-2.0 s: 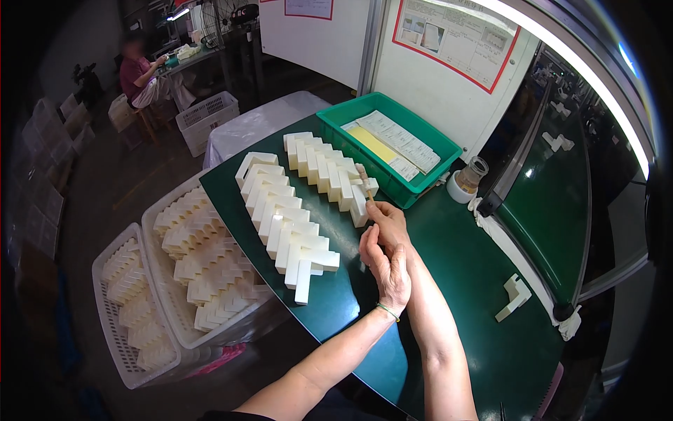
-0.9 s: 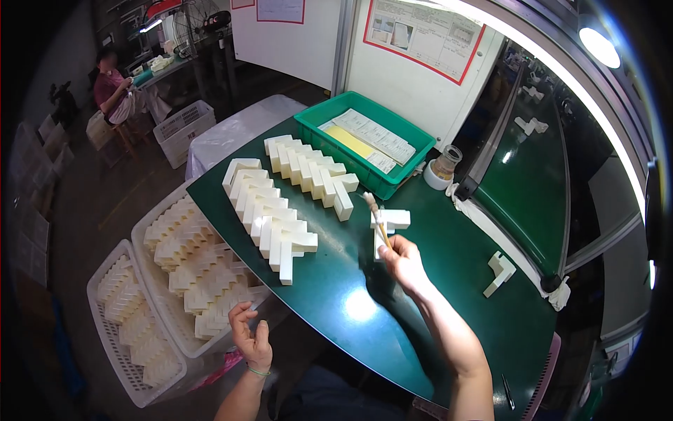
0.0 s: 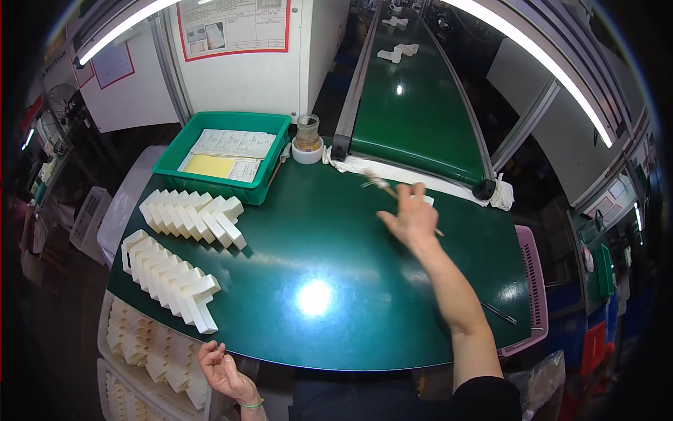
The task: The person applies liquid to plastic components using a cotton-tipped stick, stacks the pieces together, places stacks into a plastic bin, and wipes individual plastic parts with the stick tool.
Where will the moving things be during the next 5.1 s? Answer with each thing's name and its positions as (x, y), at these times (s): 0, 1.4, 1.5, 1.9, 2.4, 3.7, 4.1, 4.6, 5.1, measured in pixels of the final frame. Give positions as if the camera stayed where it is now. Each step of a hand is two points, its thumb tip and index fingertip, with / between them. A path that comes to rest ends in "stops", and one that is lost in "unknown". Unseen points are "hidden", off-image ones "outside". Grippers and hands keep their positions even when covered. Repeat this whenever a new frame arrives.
cotton-tipped wooden stick: (391, 193) (373, 229) (374, 229) (379, 229) (359, 256) (341, 301) (346, 285) (343, 284) (337, 315)
white L-shaped plastic part: (427, 201) (315, 295) (316, 295) (322, 296) (311, 285) (304, 302) (303, 300) (303, 300) (299, 289)
left hand: (229, 360)/(220, 353) (279, 293)/(315, 274) (282, 294)/(317, 275) (286, 293)/(319, 276) (327, 300)/(297, 281) (295, 313)/(286, 296) (306, 310)/(285, 293) (307, 313)/(286, 296) (317, 308)/(288, 287)
right hand: (384, 217)/(399, 195) (381, 244)/(369, 236) (380, 244)/(368, 237) (381, 243)/(369, 237) (361, 269)/(354, 268) (346, 296)/(343, 296) (349, 285)/(349, 287) (349, 283)/(350, 287) (340, 306)/(339, 306)

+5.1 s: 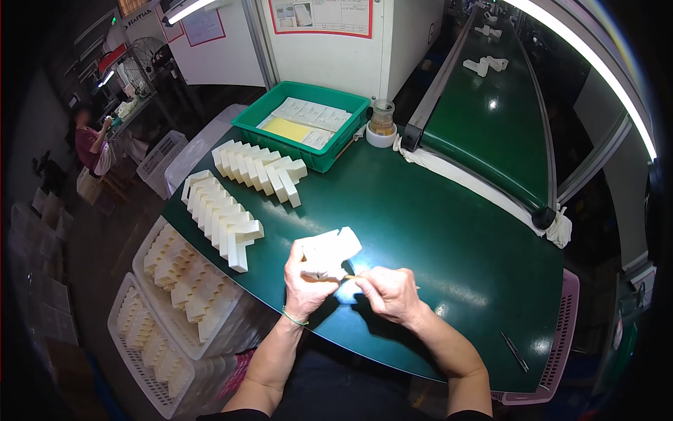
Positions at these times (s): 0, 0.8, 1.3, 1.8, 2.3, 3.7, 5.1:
cotton-tipped wooden stick: (347, 277) (353, 252) (328, 279) (262, 238) (282, 241) (442, 276) (442, 276)
white L-shaped plastic part: (329, 250) (313, 275) (334, 262) (264, 255) (249, 250) (249, 250) hidden
left hand: (341, 275)/(320, 247) (323, 301)/(307, 261) (316, 281)/(327, 264) (244, 301)/(244, 292) (224, 301)/(221, 295) (205, 251)/(200, 245) (199, 214)/(199, 212)
right hand: (361, 280)/(361, 279) (367, 263)/(368, 268) (335, 299)/(337, 300) (267, 259)/(270, 267) (283, 263)/(289, 267) (261, 289)/(260, 263) (254, 267)/(267, 251)

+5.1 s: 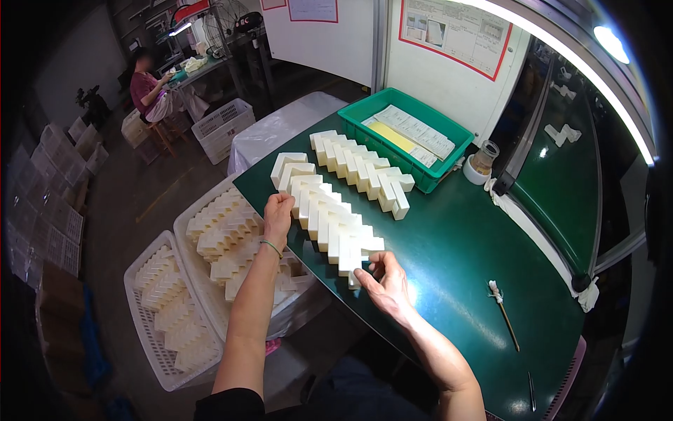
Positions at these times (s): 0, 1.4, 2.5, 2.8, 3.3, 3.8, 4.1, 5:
cotton-tipped wooden stick: (504, 314) (504, 314) (428, 303) (348, 337) (383, 348) (382, 353) (372, 359) (338, 364)
stack of nested white plastic parts: (332, 224) (333, 393) (331, 368) (333, 371) (326, 371) (324, 372) (324, 368) (314, 372)
left hand: (291, 198)/(290, 196) (304, 368)/(297, 347) (322, 365)/(315, 344) (327, 376)/(316, 355) (318, 378)/(307, 354) (314, 373)/(304, 346) (316, 367)/(307, 345) (305, 360)/(299, 344)
right hand: (357, 272)/(372, 259) outside (437, 312)/(438, 313) (361, 340)/(373, 333) (386, 352)/(397, 348) (386, 356)/(395, 349) (383, 357)/(393, 353) (351, 365)/(363, 368)

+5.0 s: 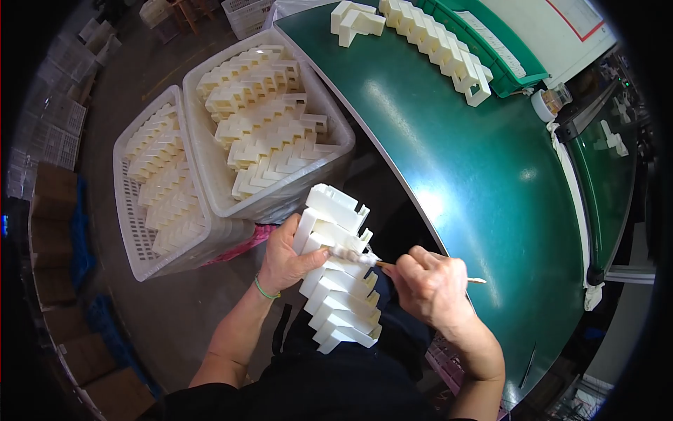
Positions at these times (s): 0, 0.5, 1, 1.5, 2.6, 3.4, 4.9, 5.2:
cotton-tipped wooden stick: (379, 263) (386, 284) (397, 288) (406, 286) (409, 310) (402, 312) (406, 335) (370, 344)
stack of nested white plastic parts: (339, 270) (334, 271) (339, 267) (339, 264) (344, 264) (354, 262) (343, 266) (334, 269)
left hand: (329, 250)/(323, 225) (319, 249)/(318, 218) (329, 246)/(327, 216) (328, 241)/(326, 214) (332, 239)/(330, 213) (345, 239)/(343, 214) (334, 235)/(335, 214) (321, 234)/(321, 214)
right hand: (394, 269)/(414, 278) (395, 290)/(408, 293) (403, 293)/(413, 296) (411, 292)/(422, 298) (417, 314)/(431, 319) (406, 316)/(420, 319) (412, 340)/(425, 344) (376, 344)/(389, 347)

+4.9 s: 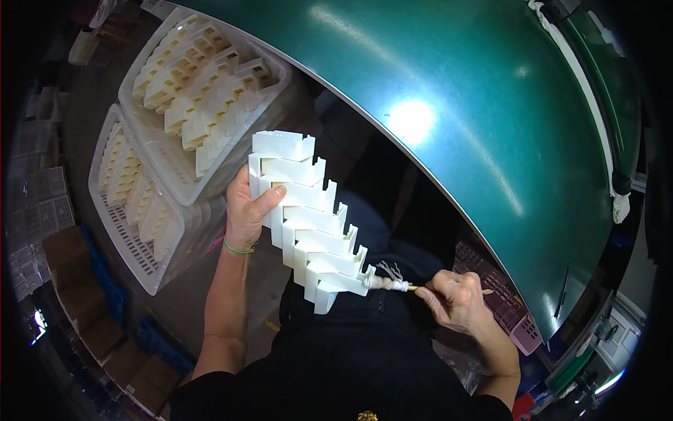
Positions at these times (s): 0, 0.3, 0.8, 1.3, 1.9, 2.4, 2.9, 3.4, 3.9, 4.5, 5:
cotton-tipped wooden stick: (408, 286) (367, 302) (385, 274) (387, 249) (366, 239) (360, 210) (363, 169) (354, 172) (334, 141) (354, 190) (542, 177)
stack of nested white plastic parts: (306, 221) (301, 225) (294, 224) (299, 225) (299, 228) (302, 229) (304, 229) (306, 228) (325, 244) (309, 231) (293, 235)
left hand: (282, 189)/(281, 163) (270, 192)/(269, 168) (258, 197)/(254, 170) (265, 199)/(260, 167) (265, 208)/(259, 169) (271, 212)/(263, 169) unknown
right hand: (416, 291)/(432, 294) (374, 302)/(391, 303) (396, 275)/(405, 281) (391, 259)/(399, 264) (373, 245)/(385, 252) (371, 215)/(383, 225) (371, 183)/(384, 198) (359, 185)/(376, 196) (351, 156)/(386, 153) (375, 197)/(399, 190) (551, 192)/(552, 205)

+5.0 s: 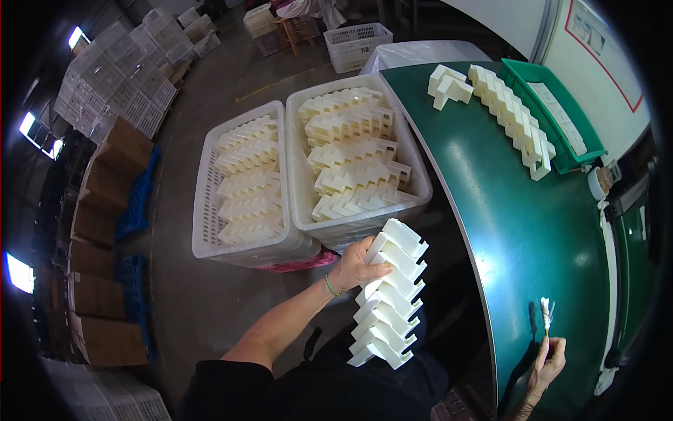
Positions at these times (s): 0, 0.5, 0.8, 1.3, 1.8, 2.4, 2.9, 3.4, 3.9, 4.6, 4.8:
cotton-tipped wooden stick: (547, 328) (544, 343) stops
stack of nested white plastic parts: (390, 295) (377, 301) (341, 310) (305, 281) (367, 195) (386, 199) (390, 207) (397, 210) (419, 220) (429, 219) (395, 242)
left hand: (390, 268)/(393, 248) (366, 267)/(369, 249) (318, 278)/(317, 264) (276, 262)/(269, 254) (363, 206)/(325, 159) (407, 242)/(351, 179) (399, 259)/(373, 204) (396, 264)/(368, 191) (412, 271)/(384, 190) (434, 276)/(422, 212) (389, 241)/(371, 195)
right hand: (548, 338)/(546, 348) (443, 382)/(449, 369) (347, 380)/(351, 355) (332, 342)/(344, 315) (398, 277)/(420, 258) (411, 284)/(436, 267) (416, 284)/(442, 267) (421, 286)/(449, 270) (431, 292)/(461, 276) (421, 305)/(452, 289) (382, 343)/(400, 317)

